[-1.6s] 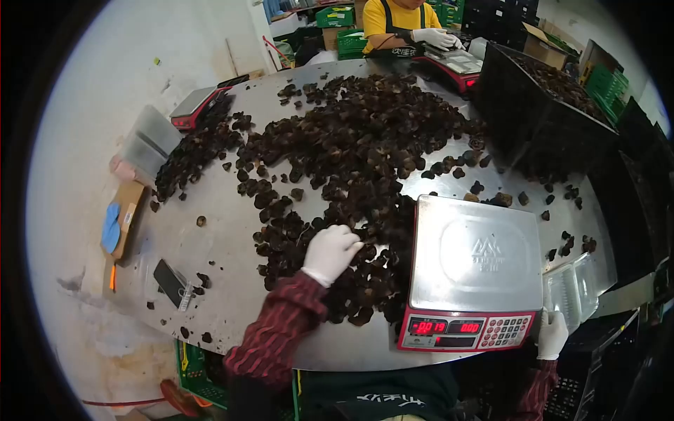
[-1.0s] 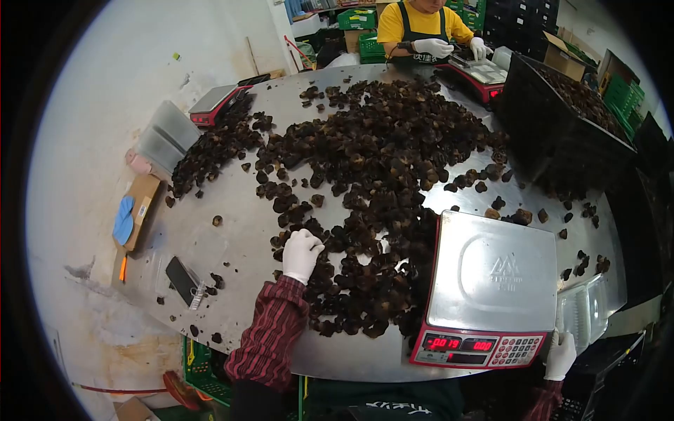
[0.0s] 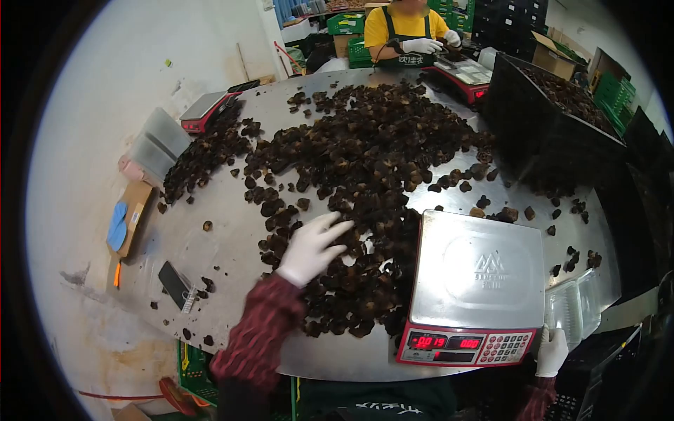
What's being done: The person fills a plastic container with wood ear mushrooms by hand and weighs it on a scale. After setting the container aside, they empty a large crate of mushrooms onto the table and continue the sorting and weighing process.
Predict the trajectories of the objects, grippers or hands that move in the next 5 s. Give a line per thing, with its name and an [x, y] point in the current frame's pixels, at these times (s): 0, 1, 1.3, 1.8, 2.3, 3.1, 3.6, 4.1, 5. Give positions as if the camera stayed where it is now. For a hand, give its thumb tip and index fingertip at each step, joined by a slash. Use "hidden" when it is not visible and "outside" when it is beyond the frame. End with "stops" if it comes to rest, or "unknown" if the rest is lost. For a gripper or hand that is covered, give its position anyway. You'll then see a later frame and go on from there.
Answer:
clear plastic clamshell container: [572, 305] [573, 308] [565, 315] [478, 274] [569, 291] [569, 261] [569, 237] [447, 252] [447, 269]
handful of wood ear mushrooms: hidden hidden hidden [302, 292] [305, 294] [295, 298] [293, 295] [456, 297] [437, 319]
left hand: [341, 248]/[348, 224] [372, 328]/[374, 298] [342, 317]/[341, 302] [333, 311]/[338, 297] [302, 279]/[303, 274] [296, 310]/[283, 277] [285, 293]/[283, 269] [446, 299]/[464, 284] [313, 304]/[315, 298]
right hand: [546, 328]/[552, 337] [552, 333]/[557, 338] [558, 333]/[563, 342] [488, 331]/[510, 317] [535, 313]/[550, 303] [567, 275]/[578, 270] [560, 255]/[563, 255] [467, 334]/[469, 334] [512, 326]/[512, 332]

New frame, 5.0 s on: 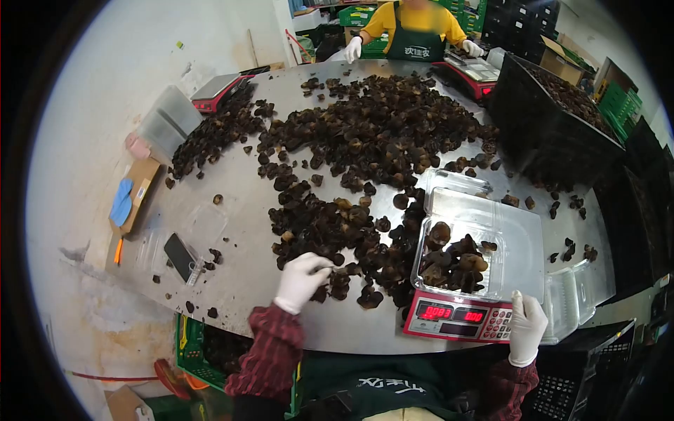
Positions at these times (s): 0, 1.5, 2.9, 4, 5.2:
clear plastic clamshell container: [455, 240] [476, 243] [456, 223] [459, 240] [467, 251]
handful of wood ear mushrooms: [455, 263] [455, 263] [455, 263] [455, 263] [481, 255]
left hand: [327, 270]/[329, 265] [252, 324]/[257, 315] [472, 276]/[488, 250] [373, 247]/[374, 242] [431, 199]/[433, 175]
right hand: [516, 295]/[515, 302] [517, 289]/[509, 305] [497, 269]/[496, 265] [518, 280]/[513, 282] [507, 278]/[495, 298]

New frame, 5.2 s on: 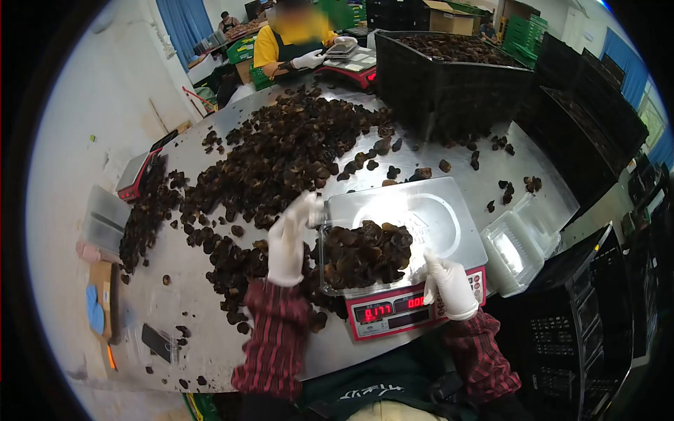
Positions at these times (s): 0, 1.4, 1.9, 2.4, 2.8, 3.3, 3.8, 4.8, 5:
clear plastic clamshell container: [520, 244] [520, 244] [520, 244] [520, 244] [520, 244] [520, 244] [520, 244] [519, 230] [513, 233]

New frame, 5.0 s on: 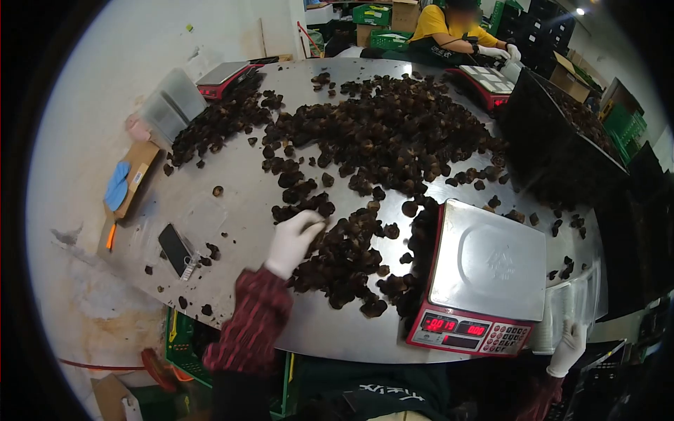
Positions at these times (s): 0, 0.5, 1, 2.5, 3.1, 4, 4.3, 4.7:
clear plastic clamshell container: [569, 307] [487, 266] [484, 267] [468, 265] stops
handful of wood ear mushrooms: [342, 276] [342, 276] [345, 276] [470, 283] stops
left hand: [319, 227]/[318, 224] [249, 313]/[236, 286] [355, 279]/[356, 266] [301, 231]/[300, 222] [483, 307]/[503, 284] [292, 262]/[292, 247] [236, 312]/[231, 288] [311, 291]/[303, 270]
right hand: [562, 321]/[566, 331] [482, 329]/[504, 309] [528, 307]/[531, 304] [512, 297]/[507, 296] [505, 295]/[500, 293] [532, 301]/[523, 304] [532, 299]/[524, 303] [531, 311]/[522, 315]

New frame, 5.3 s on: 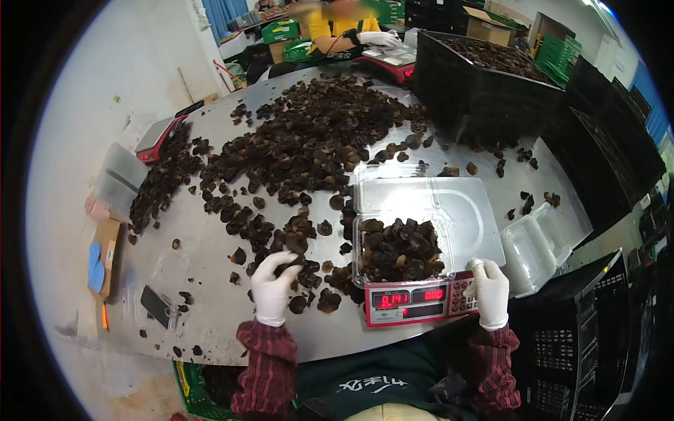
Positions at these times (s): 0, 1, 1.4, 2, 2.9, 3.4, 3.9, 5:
clear plastic clamshell container: [400, 234] [401, 234] [400, 233] [404, 227] [427, 262] [633, 302] hidden hidden
handful of wood ear mushrooms: [400, 250] [400, 250] [400, 250] [400, 248] [415, 262] [627, 306] hidden hidden
left hand: [295, 269]/[291, 260] [323, 240]/[324, 234] [395, 230]/[397, 209] [360, 192]/[352, 165] [376, 299]/[363, 264] [361, 308]/[364, 297] [354, 321]/[359, 314] [338, 175]/[335, 155]
right hand: [475, 262]/[469, 266] [466, 263]/[461, 269] [472, 264]/[466, 269] [461, 261]/[449, 282] [460, 282]/[457, 295] [648, 308]/[642, 316] [615, 280]/[611, 280] [510, 256]/[521, 262]

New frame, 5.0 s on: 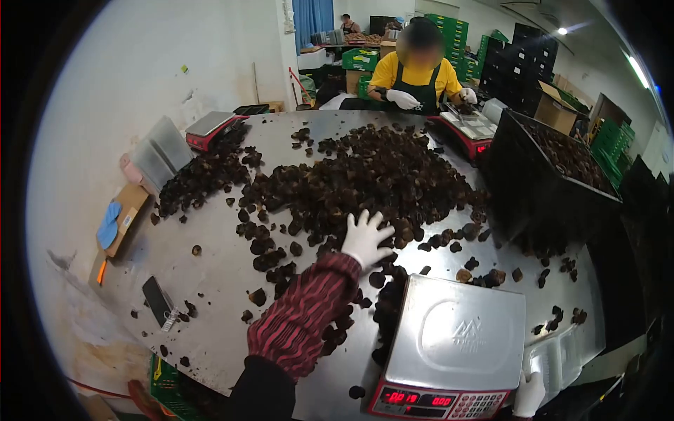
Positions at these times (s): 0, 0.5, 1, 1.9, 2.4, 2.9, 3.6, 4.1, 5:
clear plastic clamshell container: [552, 361] [552, 361] [552, 361] [552, 361] [552, 361] [551, 363] [552, 353] [463, 349] [468, 337]
clump of wood ear mushrooms: [369, 226] [352, 294] [326, 309] [353, 322] [353, 322] [319, 334] [307, 346] stops
left hand: [389, 253]/[391, 230] [360, 294]/[365, 276] [318, 306]/[318, 281] [365, 256]/[371, 250] [288, 330]/[293, 322] [318, 377]/[321, 364] [264, 345]/[265, 332] [271, 349]/[280, 344] [296, 383]/[291, 358]
right hand: [524, 373]/[531, 381] [524, 374]/[527, 379] [524, 373]/[529, 381] [524, 374]/[528, 381] [525, 374]/[528, 379] [529, 379]/[535, 383] [526, 389]/[528, 392] [470, 400]/[485, 398] [494, 380]/[498, 378]

